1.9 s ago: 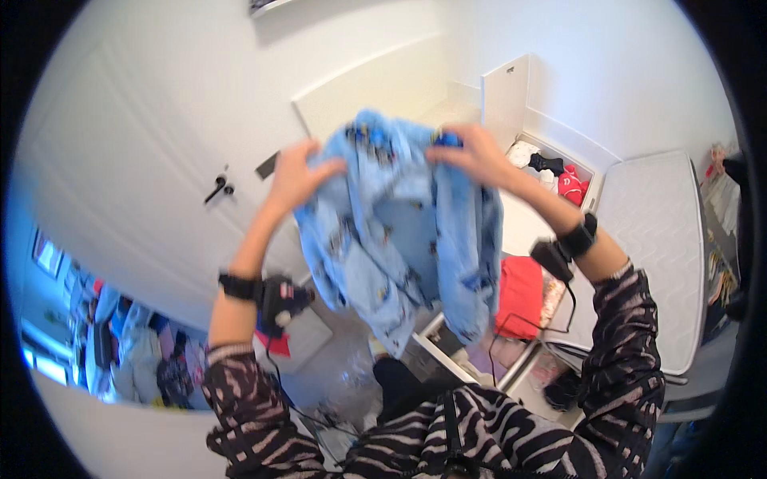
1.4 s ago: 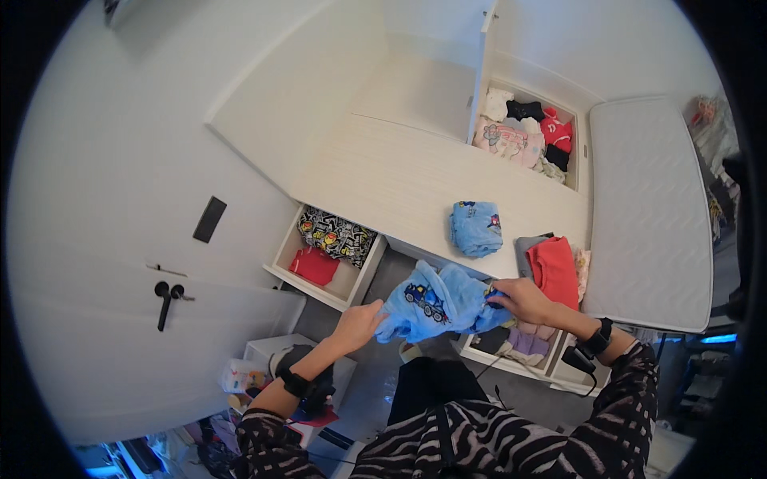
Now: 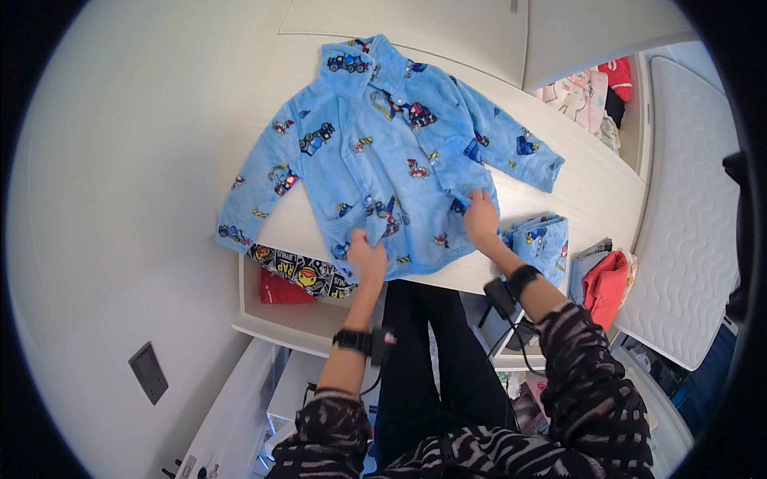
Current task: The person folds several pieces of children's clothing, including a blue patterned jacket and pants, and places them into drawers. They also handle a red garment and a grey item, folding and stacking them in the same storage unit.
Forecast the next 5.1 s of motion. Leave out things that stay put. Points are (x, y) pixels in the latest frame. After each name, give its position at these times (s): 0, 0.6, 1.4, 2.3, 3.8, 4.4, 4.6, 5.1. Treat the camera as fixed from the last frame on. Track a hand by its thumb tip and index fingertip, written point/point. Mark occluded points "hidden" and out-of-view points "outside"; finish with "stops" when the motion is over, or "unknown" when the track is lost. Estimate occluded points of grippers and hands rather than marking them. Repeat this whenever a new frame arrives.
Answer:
left hand: (378, 241)/(363, 232) (371, 169)/(373, 168) (365, 117)/(360, 118) (369, 115)/(368, 115) (373, 115)/(371, 118) (369, 110)/(370, 110) (370, 107)/(367, 104) (395, 174)/(386, 173)
right hand: (472, 206)/(474, 195) (428, 202)/(430, 202) (393, 115)/(398, 112) (376, 109)/(376, 111) (377, 120)/(382, 115) (386, 114)/(388, 112) (394, 108)/(393, 104) (406, 170)/(408, 166)

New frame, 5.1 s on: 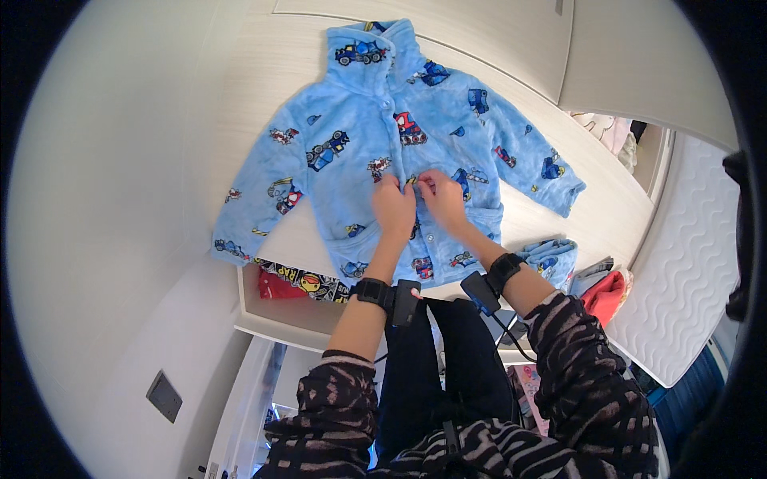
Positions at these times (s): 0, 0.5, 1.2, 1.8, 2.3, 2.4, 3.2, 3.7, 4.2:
left hand: (407, 186)/(397, 185) (398, 198)/(398, 195) (404, 191)/(403, 191) (406, 184)/(402, 186) (404, 182)/(402, 184) (405, 184)/(405, 184) (419, 229)/(403, 224) (414, 244)/(409, 249) (417, 240)/(409, 238)
right hand: (421, 183)/(422, 177) (413, 188)/(413, 183) (412, 185)/(413, 185) (411, 186)/(414, 182) (412, 191)/(416, 182) (414, 187)/(416, 181) (431, 236)/(435, 231) (427, 239)/(428, 234) (427, 236)/(425, 232)

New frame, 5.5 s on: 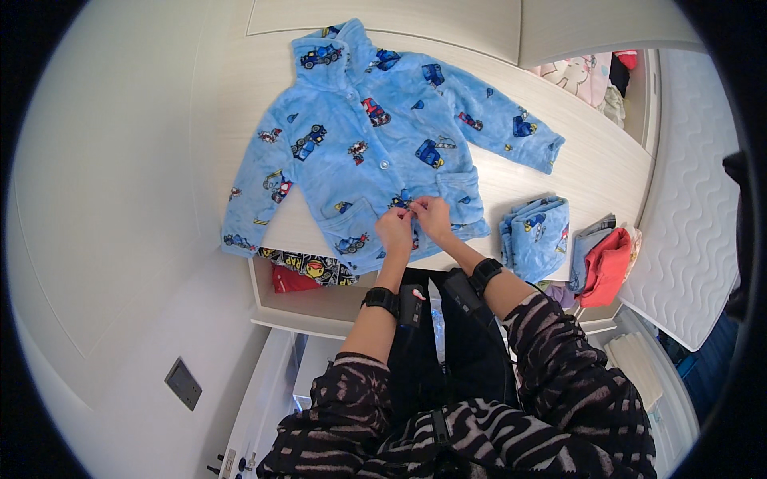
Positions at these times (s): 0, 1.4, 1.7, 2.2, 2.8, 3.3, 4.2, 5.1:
blue fleece jacket with vehicle print: (380, 146) (379, 148) (380, 148) (382, 149) (381, 160) (383, 161) (372, 161) (365, 164)
left hand: (410, 212)/(405, 214) (402, 209)/(401, 210) (404, 210)/(403, 211) (407, 242)/(403, 231) (391, 267)/(388, 256) (285, 198)/(287, 204) (347, 200)/(332, 178) (411, 222)/(404, 206)
right hand: (412, 204)/(414, 205) (410, 210)/(411, 202) (413, 211)/(416, 204) (437, 235)/(434, 224) (435, 255)/(435, 248) (541, 136)/(552, 149) (541, 110)/(550, 119) (454, 167)/(473, 162)

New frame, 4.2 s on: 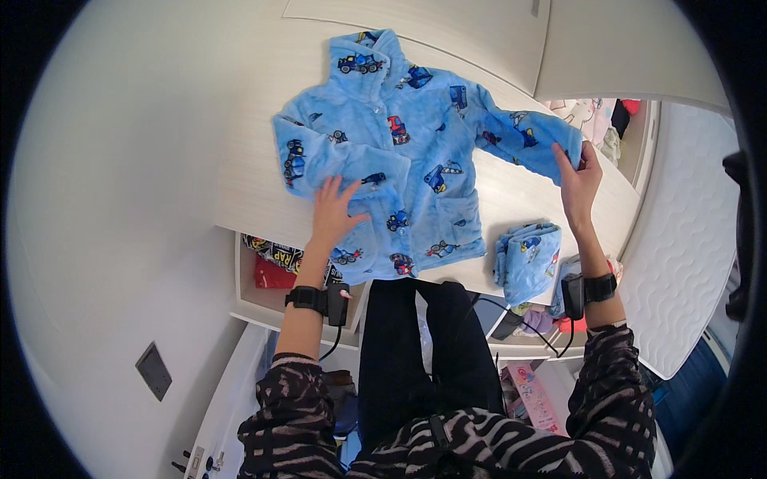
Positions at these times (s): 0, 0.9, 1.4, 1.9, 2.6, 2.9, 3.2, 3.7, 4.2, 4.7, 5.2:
blue fleece jacket with vehicle print: (393, 168) (386, 169) (389, 168) (392, 166) (393, 175) (392, 181) (395, 182) (394, 184) (389, 161) (393, 199) (391, 191)
left hand: (355, 202)/(344, 179) (418, 232)/(412, 216) (341, 181)/(337, 176) (340, 77)/(328, 76) (367, 151)/(357, 149) (360, 141)/(343, 120) (340, 111)/(326, 113) (327, 140)/(322, 128) (319, 151)/(314, 148) (353, 245)/(352, 243) (405, 215)/(386, 180)
right hand: (558, 144)/(564, 153) (479, 184)/(497, 182) (411, 227)/(414, 218) (397, 204)/(394, 209) (442, 180)/(438, 185) (407, 117)/(418, 87) (410, 117)/(426, 85) (431, 111)/(437, 95) (465, 116)/(458, 99) (463, 231)/(461, 221) (418, 221)/(418, 186)

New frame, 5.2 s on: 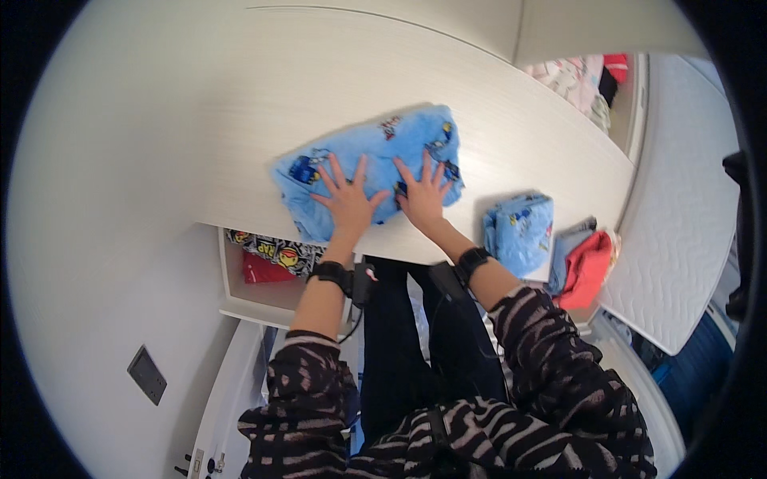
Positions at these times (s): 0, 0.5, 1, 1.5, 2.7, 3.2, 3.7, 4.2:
blue fleece jacket with vehicle print: (369, 169) (375, 170) (375, 170) (369, 175) (405, 174) (401, 165) (434, 225) (404, 249)
folded blue fleece pants: (519, 234) (522, 236) (498, 254) (390, 311) (395, 250) (395, 250) (395, 250) (434, 285)
left hand: (387, 193)/(363, 157) (494, 238)/(465, 215) (481, 268)/(477, 244) (376, 321)/(370, 301) (334, 180)/(304, 191) (345, 181)/(314, 156) (488, 259)/(493, 233) (396, 260)/(335, 249)
right hand: (401, 198)/(397, 161) (544, 243)/(545, 247) (525, 245)/(497, 244) (431, 153)/(436, 146) (474, 176)/(463, 177) (477, 169)/(481, 153) (490, 213)/(477, 202) (444, 229)/(437, 220)

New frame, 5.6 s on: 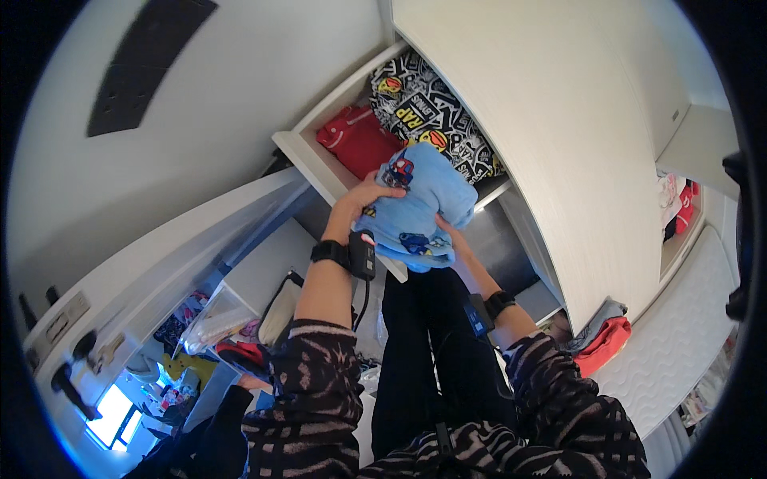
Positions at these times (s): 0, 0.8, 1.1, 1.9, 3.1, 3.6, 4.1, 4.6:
blue fleece jacket with vehicle print: (428, 188) (430, 183) (416, 178) (417, 178) (437, 199) (437, 199) hidden hidden
folded blue fleece pants: (407, 239) (405, 221) (396, 205) (400, 160) hidden hidden hidden hidden
stack of folded red and grey clothes: (602, 340) (602, 340) (602, 340) (602, 340) (602, 340) (599, 343) (589, 330) (584, 278)
black and white garment with yellow ducks: (431, 117) (431, 117) (431, 117) (441, 110) (456, 140) stops
left hand: (404, 195)/(390, 176) (405, 195)/(390, 151) (426, 199)/(381, 194) (428, 193)/(380, 190) (489, 271)/(478, 271) (589, 320)/(576, 308) (594, 296)/(589, 283) (577, 232)/(567, 218)
right hand: (436, 215)/(431, 212) (421, 211)/(417, 214) (426, 185)/(429, 191) (480, 141)/(455, 112) (494, 305)/(492, 303) (564, 362)/(554, 359) (568, 345)/(559, 341) (567, 308)/(562, 303)

